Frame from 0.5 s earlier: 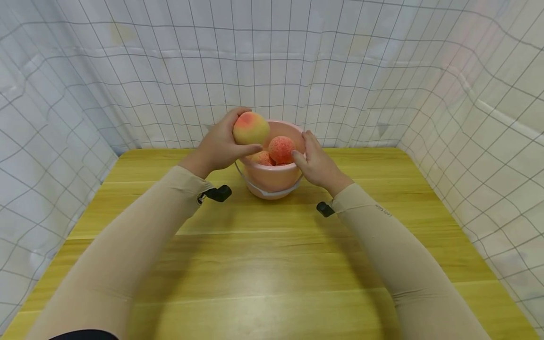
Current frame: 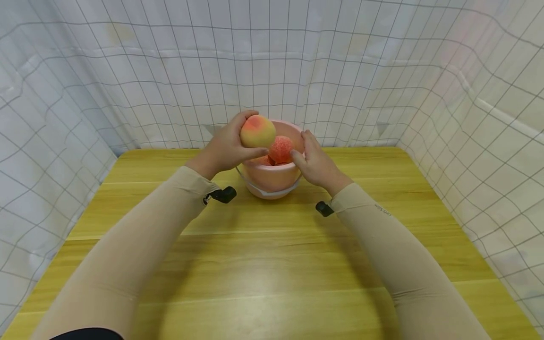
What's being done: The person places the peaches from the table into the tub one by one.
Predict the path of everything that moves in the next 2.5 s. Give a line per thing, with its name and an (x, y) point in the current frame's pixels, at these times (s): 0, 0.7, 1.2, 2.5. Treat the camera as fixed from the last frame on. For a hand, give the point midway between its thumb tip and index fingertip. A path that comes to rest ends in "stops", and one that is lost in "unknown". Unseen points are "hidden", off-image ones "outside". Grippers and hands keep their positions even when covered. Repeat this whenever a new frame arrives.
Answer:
yellow peach with a red blush: (258, 133) (264, 151) stops
left hand: (256, 133) (255, 129) (248, 131) (219, 147)

